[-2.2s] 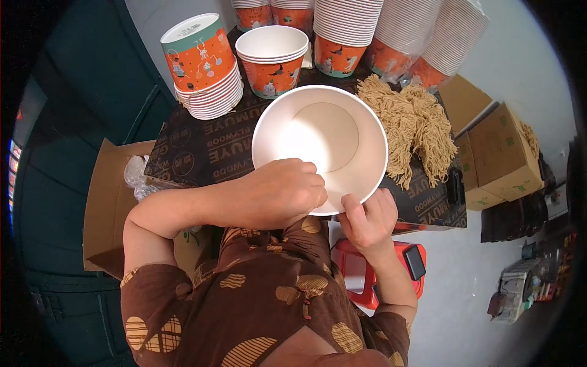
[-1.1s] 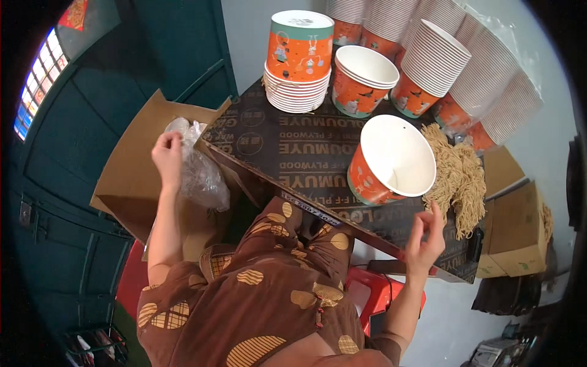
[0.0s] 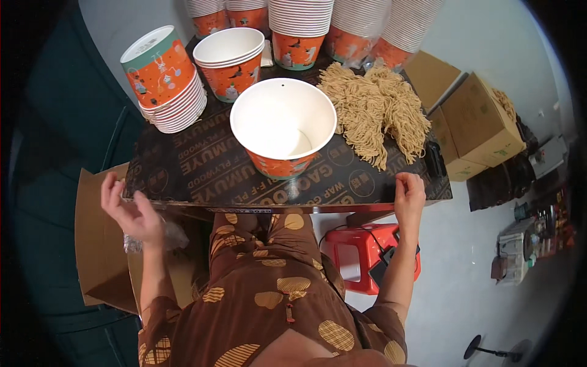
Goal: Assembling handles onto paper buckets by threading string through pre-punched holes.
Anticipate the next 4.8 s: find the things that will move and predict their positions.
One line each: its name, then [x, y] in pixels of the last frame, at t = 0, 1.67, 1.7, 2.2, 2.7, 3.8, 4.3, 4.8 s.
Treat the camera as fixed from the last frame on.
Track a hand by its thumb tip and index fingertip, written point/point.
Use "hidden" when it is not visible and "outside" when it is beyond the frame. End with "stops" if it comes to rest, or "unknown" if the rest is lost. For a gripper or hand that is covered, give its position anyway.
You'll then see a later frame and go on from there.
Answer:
tan piece of string: hidden hidden hidden [378, 141] [352, 191] [340, 199] [339, 197] [341, 192]
left hand: [135, 192]/[118, 180] [196, 189]/[198, 181] [196, 189]/[198, 181] [197, 191]/[198, 182] [257, 204]/[266, 196] [281, 225]/[276, 222] [254, 157]/[259, 137] [268, 172]/[266, 167]
right hand: [399, 180]/[401, 177] [372, 128]/[374, 126] [371, 127]/[374, 125] [354, 171]/[354, 169] [321, 218]/[323, 218] [294, 226]/[295, 221] [308, 207]/[308, 209] [310, 194]/[311, 200]

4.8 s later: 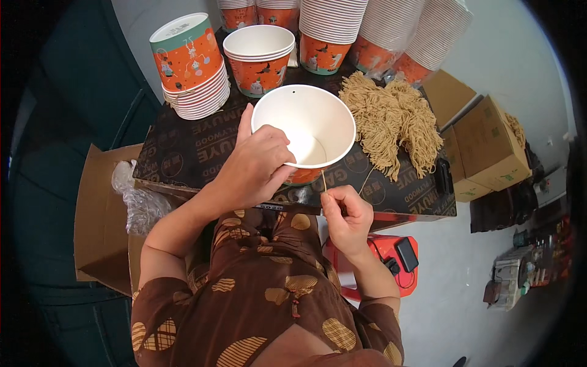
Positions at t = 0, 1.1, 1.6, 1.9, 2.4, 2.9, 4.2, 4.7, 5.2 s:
tan piece of string: [355, 196] [354, 194] [358, 190] [358, 188] [341, 165] [339, 163] [355, 155] [346, 165] [347, 161]
left hand: [287, 169]/[286, 163] [294, 183]/[297, 171] [311, 175]/[323, 172] [309, 167]/[305, 168] [317, 165]/[308, 163] [328, 160]/[321, 164] [335, 168]/[334, 165] [337, 166]/[336, 160] [339, 168]/[338, 160]
right hand: [325, 195]/[325, 201] [320, 188]/[321, 194] [320, 189]/[321, 189] [320, 183]/[323, 183] [343, 171]/[344, 169] [344, 160]/[346, 157] [390, 123]/[397, 107] [353, 173]/[354, 164] [353, 169]/[354, 161]

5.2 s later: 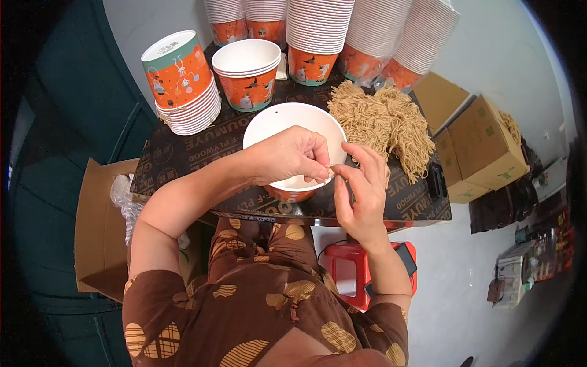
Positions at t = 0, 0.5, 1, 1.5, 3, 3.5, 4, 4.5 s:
tan piece of string: [333, 172] [332, 174] [333, 172] [332, 172] [330, 171] [333, 157] [332, 166] [335, 161]
left hand: [325, 179]/[324, 171] [326, 178]/[325, 172] [325, 176]/[323, 172] [323, 181]/[322, 174] [317, 181]/[319, 171] [316, 173]/[316, 168] [311, 165]/[308, 163] [311, 157]/[307, 156]
right hand: [339, 180]/[339, 171] [333, 178]/[337, 175] [329, 184]/[333, 179] [336, 188]/[336, 173] [330, 177]/[330, 166] [328, 172]/[331, 168] [334, 184]/[337, 179] [332, 183]/[336, 178]

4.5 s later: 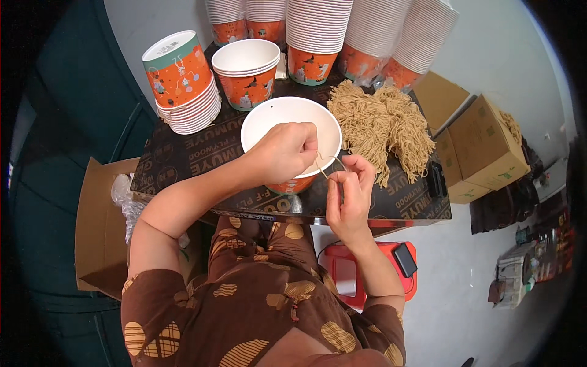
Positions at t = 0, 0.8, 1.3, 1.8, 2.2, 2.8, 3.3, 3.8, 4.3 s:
tan piece of string: [334, 160] [327, 175] [326, 172] [323, 168] [323, 169] [324, 165] [322, 167] [321, 167] [320, 172]
left hand: [310, 156]/[306, 154] [329, 162]/[327, 158] [311, 169]/[312, 166] [308, 172]/[312, 167] [308, 167]/[310, 162] [309, 169]/[312, 166] [310, 169]/[312, 163] [311, 166]/[312, 162] [304, 167]/[310, 163]
right hand: [330, 182]/[334, 176] [326, 183]/[328, 181] [329, 174]/[332, 171] [321, 169]/[327, 166] [326, 172]/[326, 168] [323, 166]/[326, 165] [321, 172]/[324, 166] [319, 172]/[323, 170] [322, 174]/[320, 172]

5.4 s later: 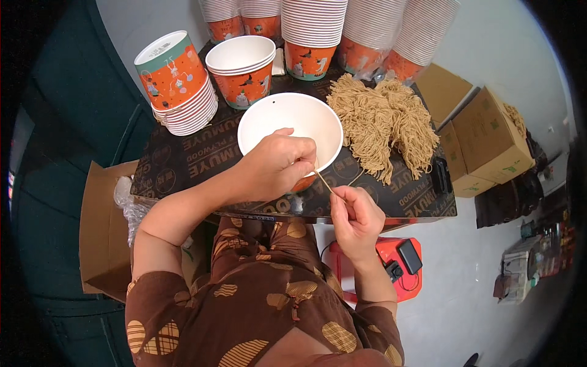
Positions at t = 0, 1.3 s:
tan piece of string: [331, 191] [343, 195]
left hand: [307, 166]/[302, 169] [267, 123]/[282, 124]
right hand: [333, 197]/[336, 192] [346, 205]/[346, 196]

